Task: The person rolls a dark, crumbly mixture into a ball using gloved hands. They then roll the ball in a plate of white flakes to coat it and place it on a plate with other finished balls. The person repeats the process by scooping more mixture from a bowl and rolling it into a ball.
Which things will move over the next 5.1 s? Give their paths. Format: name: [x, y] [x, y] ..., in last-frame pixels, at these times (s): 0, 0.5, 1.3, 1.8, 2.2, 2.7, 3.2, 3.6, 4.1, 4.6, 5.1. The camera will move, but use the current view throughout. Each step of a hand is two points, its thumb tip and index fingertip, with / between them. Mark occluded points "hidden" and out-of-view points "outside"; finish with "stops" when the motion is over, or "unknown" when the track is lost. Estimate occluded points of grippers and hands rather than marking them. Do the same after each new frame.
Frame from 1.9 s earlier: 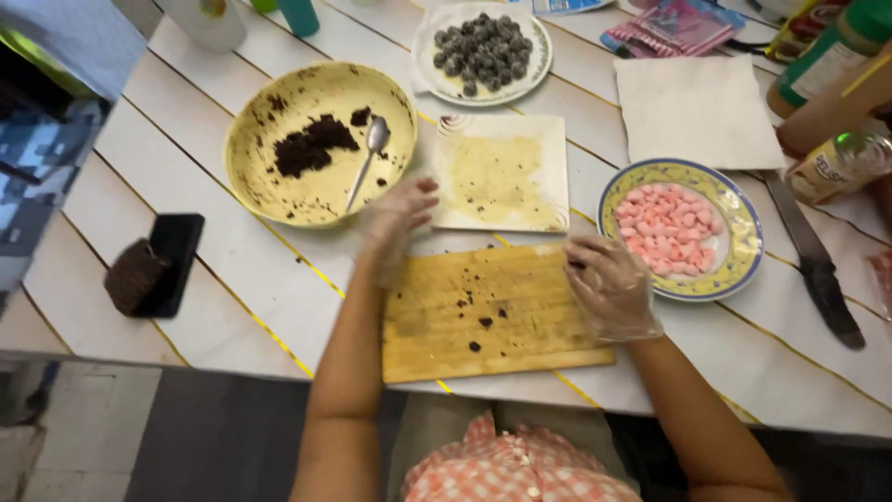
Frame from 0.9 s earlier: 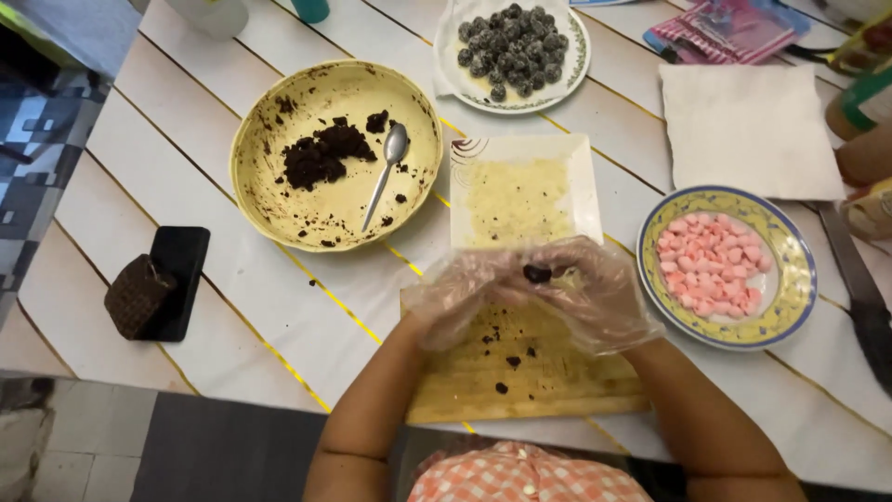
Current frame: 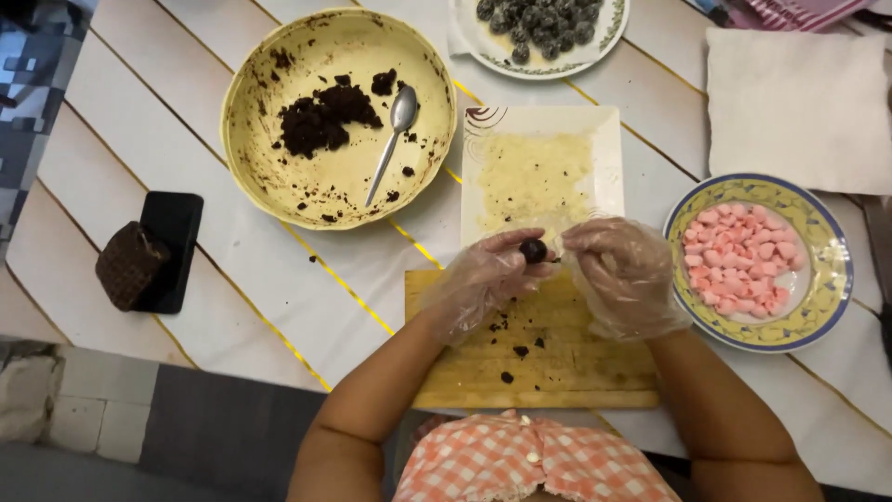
left hand: [524, 254]/[541, 233] [538, 261]/[539, 235] [538, 271]/[538, 250] [532, 268]/[522, 262] [533, 254]/[542, 244] [529, 250]/[544, 239] [532, 249]/[537, 234] [528, 260]/[534, 241] [539, 260]/[529, 233] [525, 239]/[533, 225] [523, 239]/[533, 222]
right hand: [567, 253]/[568, 247] [538, 265]/[537, 255] [536, 260]/[537, 245] [521, 280]/[521, 246] [527, 277]/[530, 246] [522, 261]/[525, 241] [550, 251]/[542, 243] [528, 257]/[532, 234] [537, 258]/[535, 238] [537, 246]/[536, 223] [547, 242]/[548, 218]

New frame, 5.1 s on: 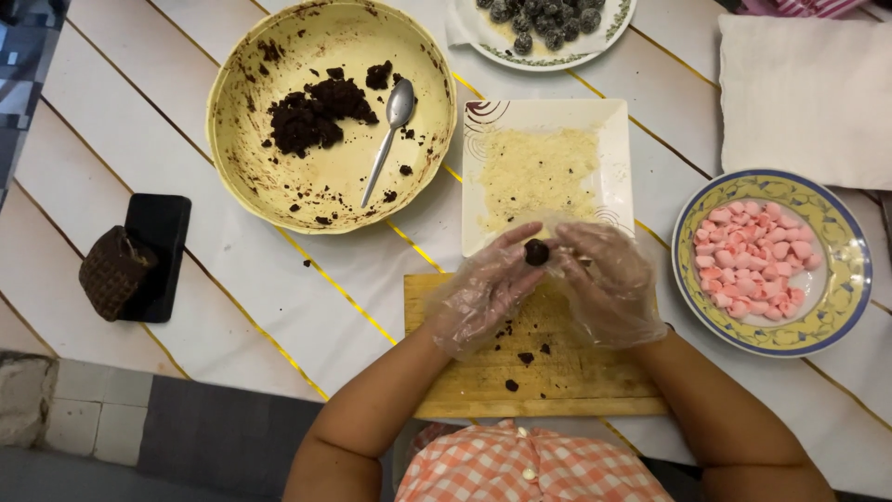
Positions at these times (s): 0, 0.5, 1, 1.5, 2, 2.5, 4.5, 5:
dark chocolate dough ball: [535, 252] [542, 295] [540, 294] [538, 306] [533, 292] [532, 296] [536, 311] [532, 310]
left hand: [528, 250]/[539, 230] [573, 306]/[577, 293] [581, 310]/[576, 311] [582, 306]/[570, 309] [587, 304]/[569, 294] [575, 306]/[566, 303] [577, 317]/[579, 311] [581, 322]/[577, 318]
right hand: [554, 253]/[556, 229] [550, 250]/[592, 266] [555, 266]/[590, 302] [549, 271]/[570, 271] [552, 272]/[572, 288] [554, 258]/[583, 299] [558, 265]/[590, 233] [568, 268]/[603, 219]

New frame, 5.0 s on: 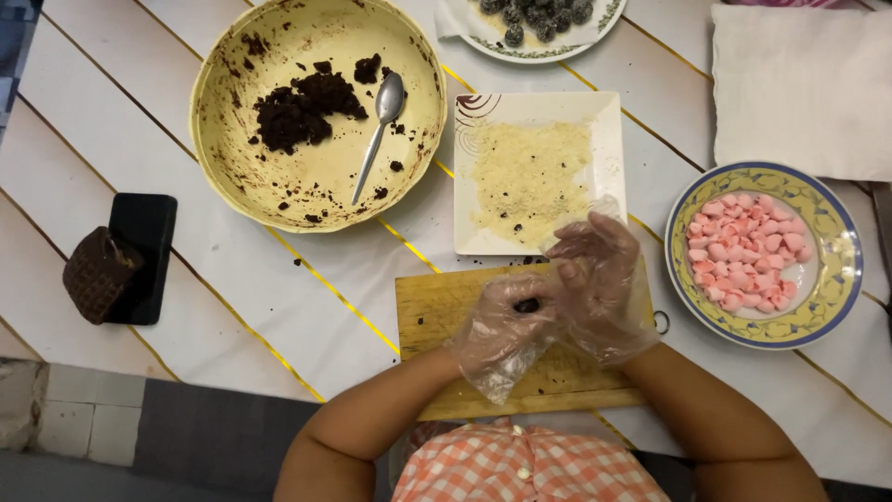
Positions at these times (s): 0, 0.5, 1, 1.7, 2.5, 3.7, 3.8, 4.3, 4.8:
dark chocolate dough ball: [525, 305] [532, 314] [523, 305] [524, 304] [511, 278] [529, 253] [530, 255] [524, 263] [543, 269]
left hand: [575, 317]/[571, 313] [562, 314]/[566, 317] [570, 306]/[571, 297] [547, 280]/[570, 298] [516, 249]/[543, 236] [520, 249]/[528, 230] [518, 246]/[531, 230] [517, 237]/[511, 231] [543, 269]/[563, 243]
right hand: [561, 262]/[596, 212] [535, 271]/[647, 213] [558, 242]/[614, 224] [565, 248]/[564, 256] [568, 222]/[572, 212] [516, 271]/[514, 241] [504, 273]/[510, 235] [511, 278]/[503, 259] [520, 296]/[519, 261]

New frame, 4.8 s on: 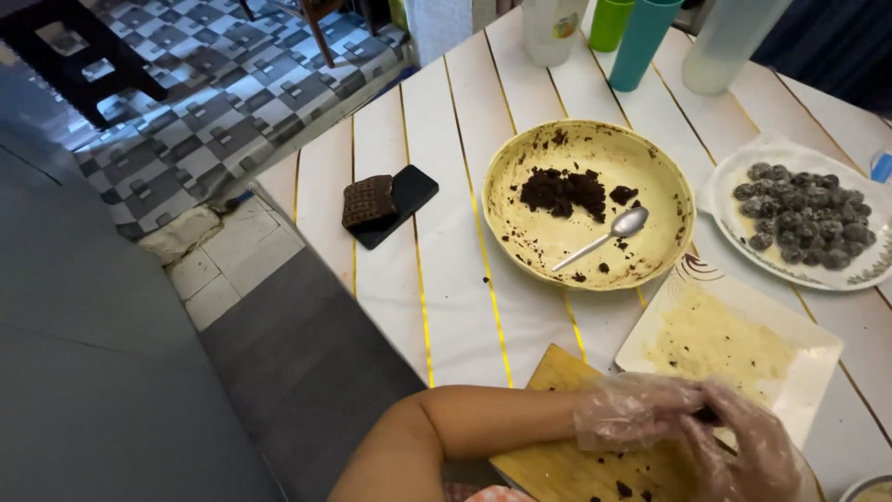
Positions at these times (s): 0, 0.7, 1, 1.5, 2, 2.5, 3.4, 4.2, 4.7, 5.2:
dark chocolate dough ball: [705, 414] [696, 400] [694, 400] [681, 390] [692, 403] [695, 401] [702, 406] [690, 397] [697, 407] [697, 404]
left hand: [693, 417]/[721, 410] [680, 399]/[710, 396] [681, 382]/[702, 389] [671, 370]/[697, 374] [684, 386]/[697, 388] [658, 373]/[691, 379] [686, 399]/[704, 400] [690, 384]/[699, 397] [686, 397]/[705, 391] [674, 412]/[704, 399]
right hand: [683, 417]/[710, 387] [672, 401]/[699, 367] [676, 401]/[699, 372] [682, 412]/[690, 378] [673, 412]/[691, 368] [671, 403]/[688, 371] [684, 409]/[699, 371] [675, 399]/[699, 370] [679, 413]/[695, 368] [681, 401]/[699, 370]

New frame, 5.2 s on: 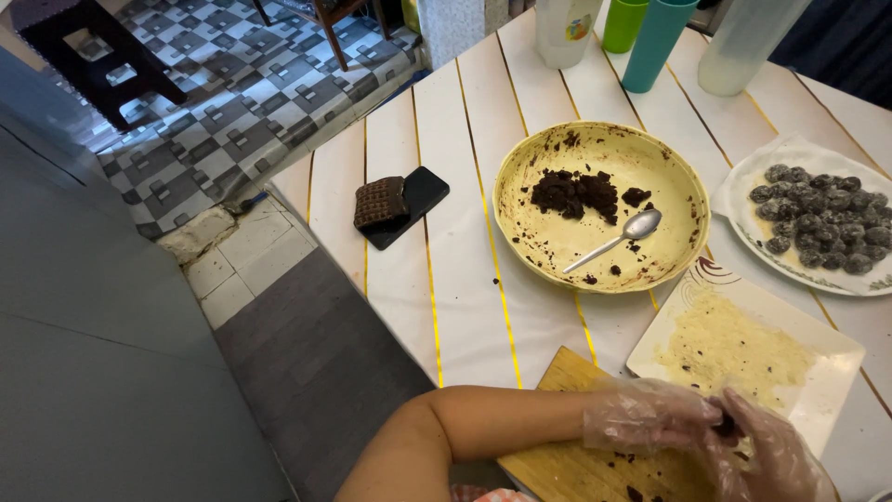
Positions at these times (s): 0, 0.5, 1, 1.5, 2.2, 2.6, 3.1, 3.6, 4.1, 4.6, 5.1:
left hand: [699, 432]/[732, 420] [693, 450]/[730, 431] [705, 437]/[724, 432] [699, 436]/[729, 415] [711, 394]/[741, 403] [705, 413]/[733, 416] [698, 384]/[723, 408] [707, 422]/[733, 413] [704, 419]/[735, 417] [713, 415]/[736, 428] [711, 400]/[733, 428]
right hand: [706, 420]/[727, 388] [703, 433]/[723, 395] [709, 427]/[722, 392] [703, 428]/[724, 388] [713, 428]/[746, 387] [709, 427]/[737, 389] [698, 431]/[724, 391] [698, 430]/[714, 385] [701, 431]/[721, 396] [701, 427]/[727, 394] [700, 436]/[715, 393]

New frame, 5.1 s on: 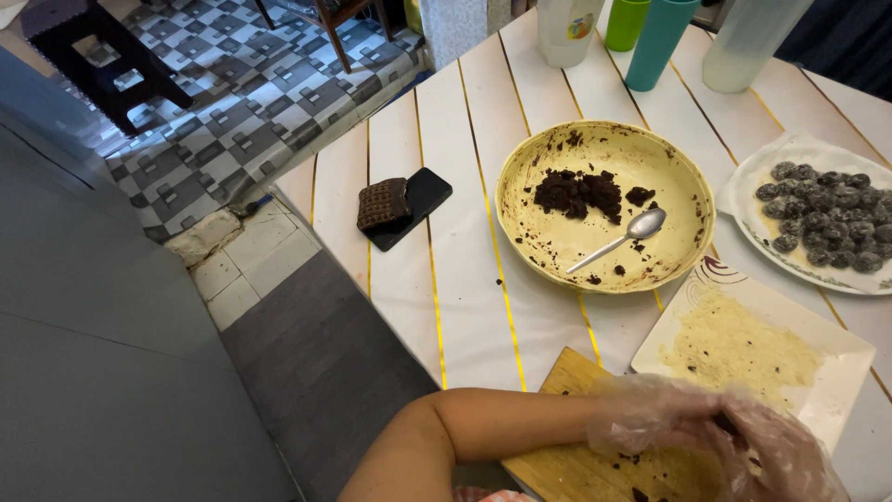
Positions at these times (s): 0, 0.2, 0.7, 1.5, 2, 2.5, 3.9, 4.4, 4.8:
dark chocolate dough ball: [723, 421] [711, 416] [708, 414] [724, 416] [734, 416] [793, 376] [748, 352] [741, 354] [726, 346]
left hand: [718, 399]/[741, 428] [709, 396]/[742, 415] [708, 395]/[741, 409] [712, 401]/[740, 406] [699, 405]/[738, 402] [656, 291]/[691, 304] [646, 286]/[687, 305] stops
right hand: [708, 437]/[722, 393] [705, 431]/[714, 394] [703, 436]/[712, 398] [716, 426]/[726, 396] [733, 420]/[751, 396] [760, 384]/[782, 355] [719, 380]/[750, 354] [744, 347]/[742, 329] [713, 340]/[713, 332]

